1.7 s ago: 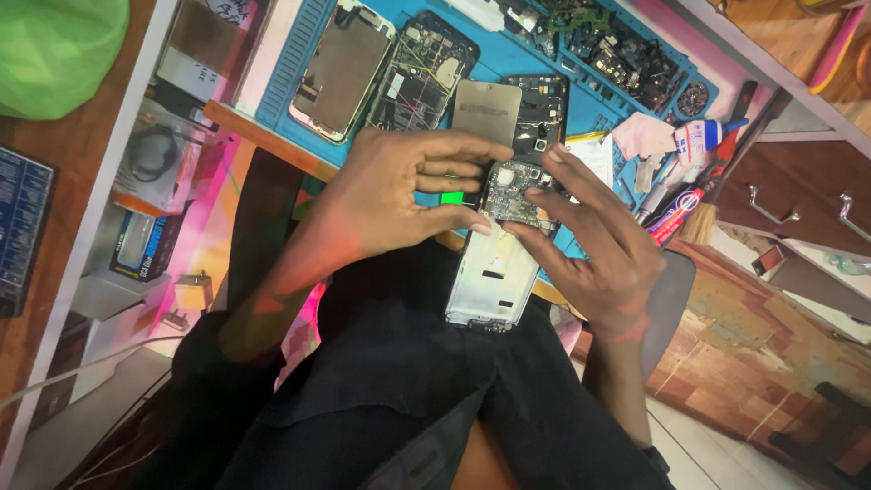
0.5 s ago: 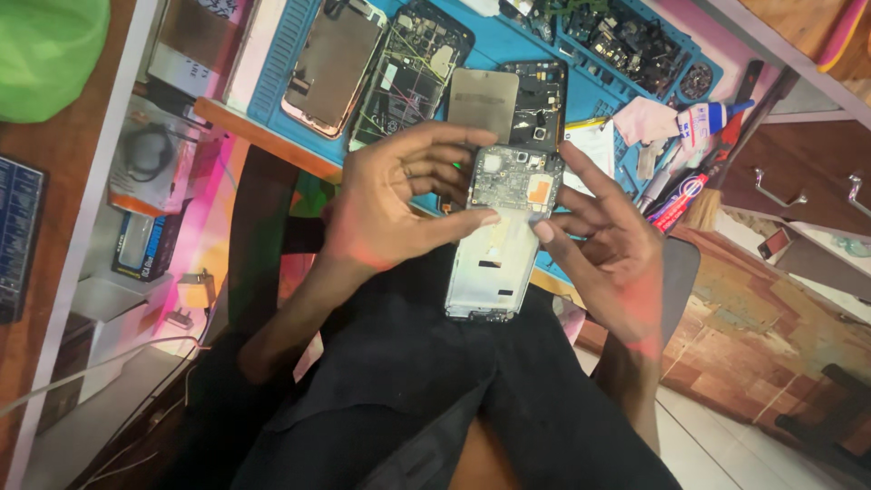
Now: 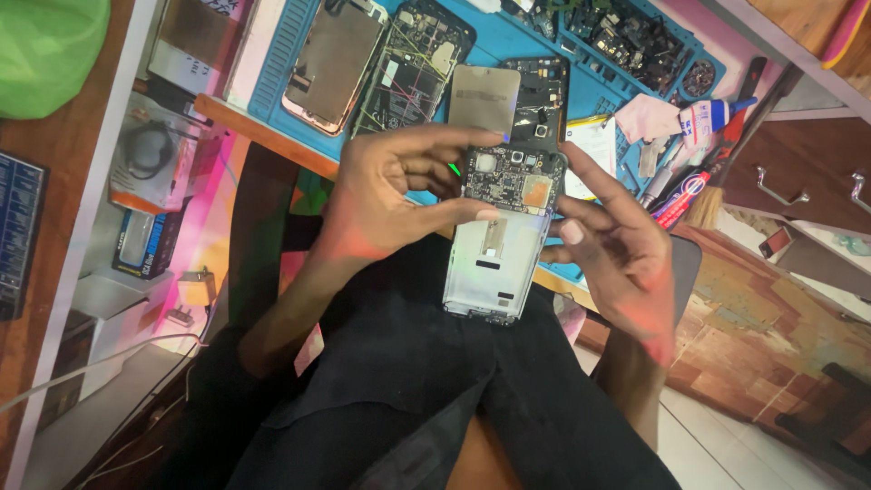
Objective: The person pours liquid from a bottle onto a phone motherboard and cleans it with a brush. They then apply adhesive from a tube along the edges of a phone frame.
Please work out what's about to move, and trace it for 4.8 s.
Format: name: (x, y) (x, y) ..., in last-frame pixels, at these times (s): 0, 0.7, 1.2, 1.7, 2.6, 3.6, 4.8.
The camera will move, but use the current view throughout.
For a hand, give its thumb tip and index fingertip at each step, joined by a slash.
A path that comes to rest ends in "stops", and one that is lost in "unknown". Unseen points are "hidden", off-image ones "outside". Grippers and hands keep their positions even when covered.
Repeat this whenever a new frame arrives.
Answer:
phone frame with motherboard: (501, 234) (502, 236) (507, 237) (507, 217) (501, 177) (509, 177) (516, 187)
left hand: (491, 217)/(495, 137) (497, 209)/(484, 192) (498, 201)/(497, 197) (478, 165)/(471, 185) (529, 158)/(495, 80) (534, 161)/(497, 87) (542, 177)/(511, 106)
right hand: (558, 229)/(576, 154) (546, 210)/(552, 191) (549, 190)/(549, 166) (587, 188)/(556, 171) (555, 209)/(561, 152) (549, 193)/(562, 152) (576, 175)/(575, 174)

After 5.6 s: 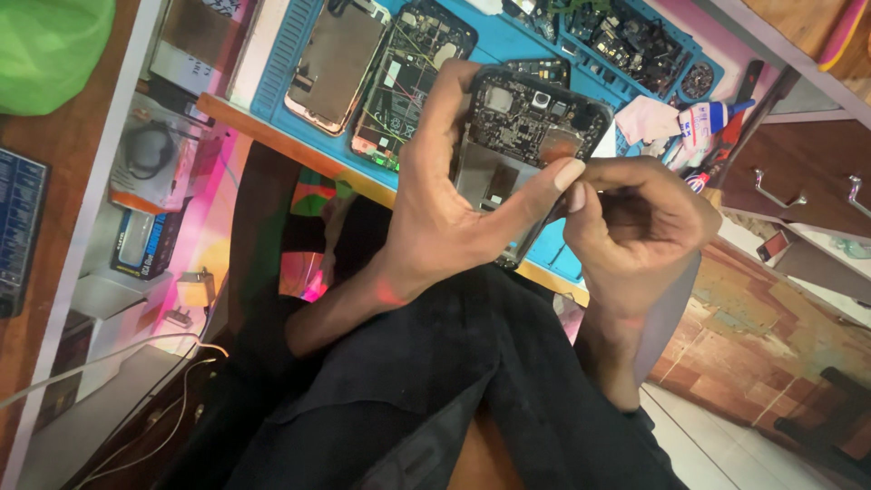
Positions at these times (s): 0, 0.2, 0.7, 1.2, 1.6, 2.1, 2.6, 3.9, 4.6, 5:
phone frame with motherboard: (516, 169) (519, 170) (519, 168) (520, 172) (521, 174) (521, 175) (522, 186) (509, 155) (501, 156) (495, 161)
left hand: (568, 173)/(518, 106) (568, 177)/(520, 102) (566, 180)/(519, 106) (563, 184)/(514, 111) (559, 186)/(509, 110) (564, 195)/(504, 117) (566, 202)/(500, 142) (548, 166)/(489, 106) (545, 161)/(486, 58) (544, 178)/(469, 59)
right hand: (578, 182)/(581, 182) (582, 185)/(586, 183) (591, 188)/(594, 186) (584, 188)/(594, 192) (587, 190)/(595, 194) (589, 188)/(599, 179) (586, 193)/(589, 182) (574, 171)/(574, 154) (558, 174)/(570, 138) (554, 195)/(569, 148)

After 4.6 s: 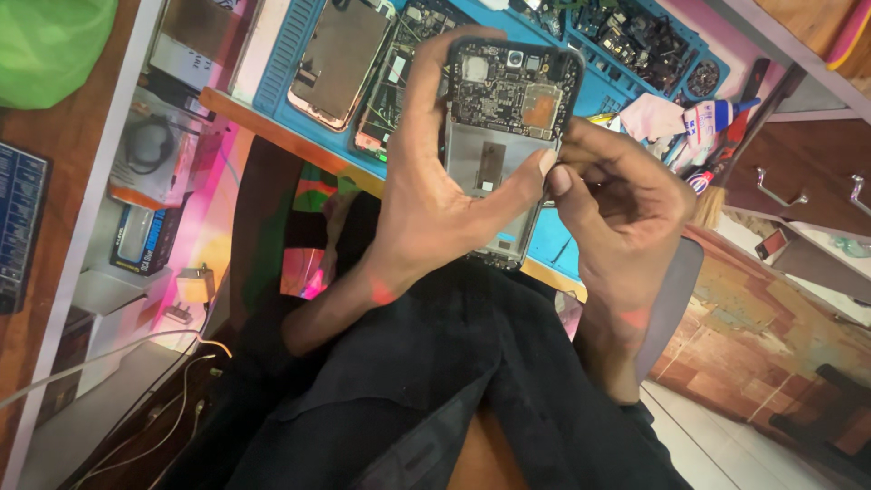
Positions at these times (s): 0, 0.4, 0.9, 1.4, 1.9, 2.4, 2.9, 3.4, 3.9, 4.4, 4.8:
phone frame with motherboard: (502, 154) (496, 158) (497, 161) (498, 165) (497, 166) (495, 164) (492, 152) (490, 160) (498, 169) (511, 180) (519, 174)
left hand: (547, 158)/(488, 54) (546, 175)/(472, 54) (544, 165)/(474, 64) (543, 154)/(489, 52) (535, 181)/(482, 54) (527, 176)/(479, 46) (528, 169)/(466, 25) (523, 172)/(512, 48) (540, 151)/(519, 37) (524, 122)/(530, 65) (538, 133)/(528, 43)
right hand: (560, 172)/(571, 136) (555, 193)/(571, 146) (550, 188)/(567, 144) (535, 203)/(568, 128) (533, 211)/(567, 131) (530, 209)/(562, 129) (529, 208)/(562, 130) (524, 210)/(554, 131) (562, 170)/(567, 120) (574, 127)/(567, 101) (580, 112)/(545, 125)

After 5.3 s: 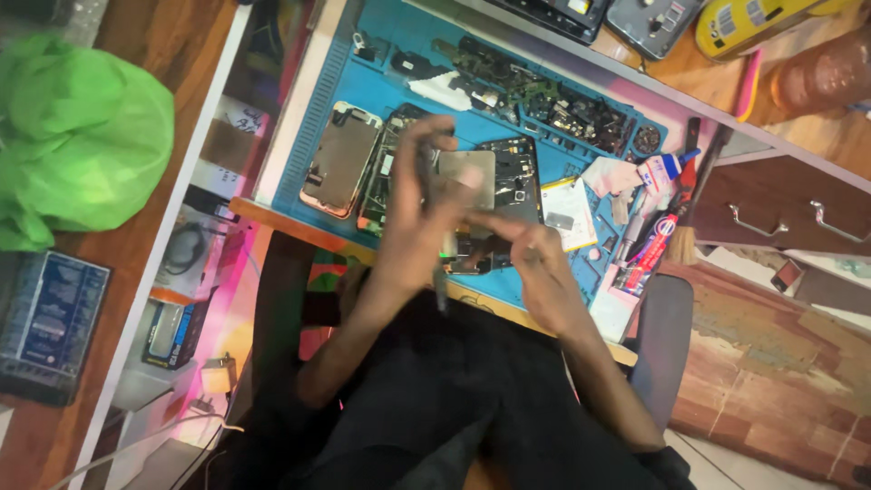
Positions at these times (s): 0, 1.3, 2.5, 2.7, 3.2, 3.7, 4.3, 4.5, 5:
phone frame with motherboard: (435, 220) (509, 244) (517, 213) (512, 206) (519, 217) (523, 229) (515, 228) stops
red and blue adhesive tube: (648, 253) (631, 262) (655, 244) (757, 213) (827, 222) (830, 262) (669, 256) (662, 264) (641, 264)
left hand: (470, 174)/(442, 120) (541, 213)/(567, 187) (525, 134)/(570, 158) (472, 115)/(550, 104) (407, 116)/(560, 102) (411, 128)/(580, 95) (395, 153)/(576, 106) (388, 155)/(569, 122) (392, 149)/(567, 124)
right hand: (534, 233)/(495, 229) (612, 256)/(633, 213) (639, 269)/(656, 242) (744, 258)/(744, 222) (845, 260)/(826, 230) (843, 251)/(830, 215) (716, 284)/(678, 193) (708, 289)/(666, 198) (689, 294)/(653, 209)

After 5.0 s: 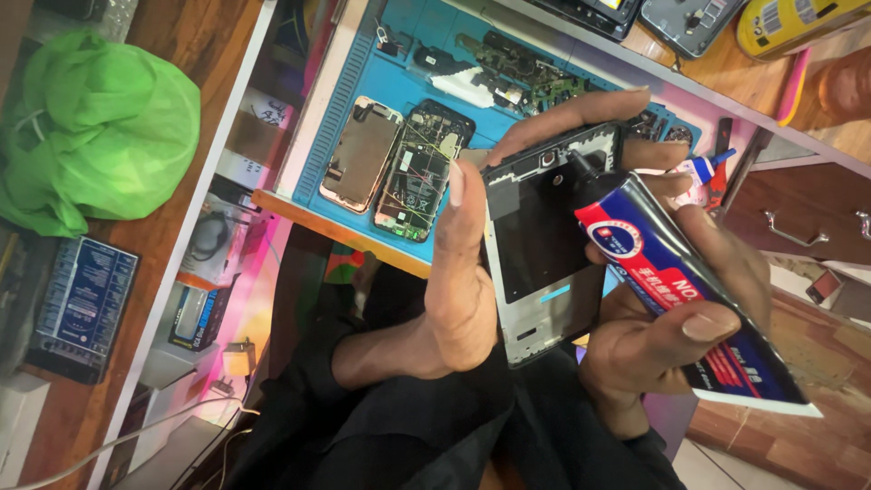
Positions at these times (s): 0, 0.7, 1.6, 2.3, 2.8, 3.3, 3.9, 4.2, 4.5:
red and blue adhesive tube: (680, 286) (680, 283) (682, 280) (671, 282) (695, 274) (690, 279) (683, 278) (689, 278) (690, 277)
left hand: (440, 162)/(611, 139) (434, 157)/(606, 139) (433, 164)/(598, 142) (433, 177)/(599, 140) stops
right hand: (731, 320)/(693, 228) (724, 316)/(690, 223) (718, 307)/(686, 216) (725, 315)/(694, 222) (732, 308)/(709, 219) stops

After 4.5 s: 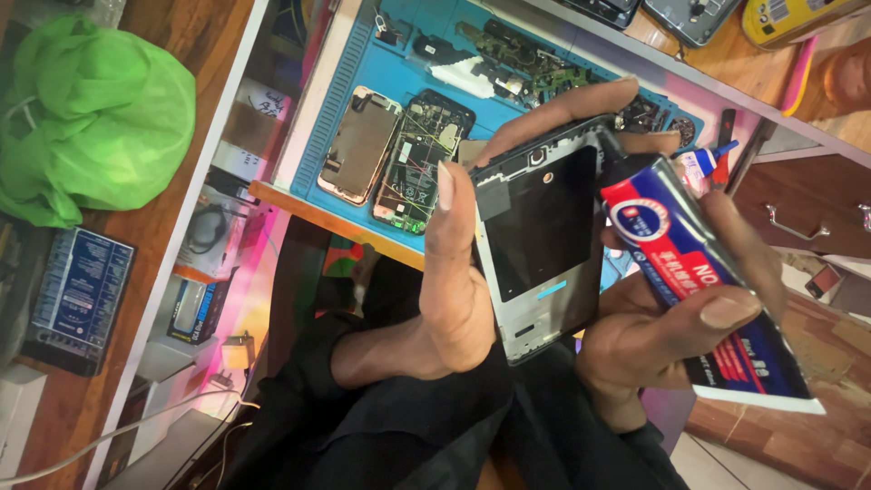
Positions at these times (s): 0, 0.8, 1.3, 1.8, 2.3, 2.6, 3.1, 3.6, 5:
red and blue adhesive tube: (698, 278) (676, 286) (687, 279) (687, 275) (687, 275) (701, 270) (694, 273) (675, 279) (700, 269)
right hand: (743, 306)/(717, 211) (735, 302)/(707, 214) (733, 301)/(700, 213) (728, 303)/(699, 217) (743, 291)/(712, 209) (740, 296)/(714, 208) (737, 293)/(708, 207) (729, 295)/(708, 206) (737, 292)/(710, 209)

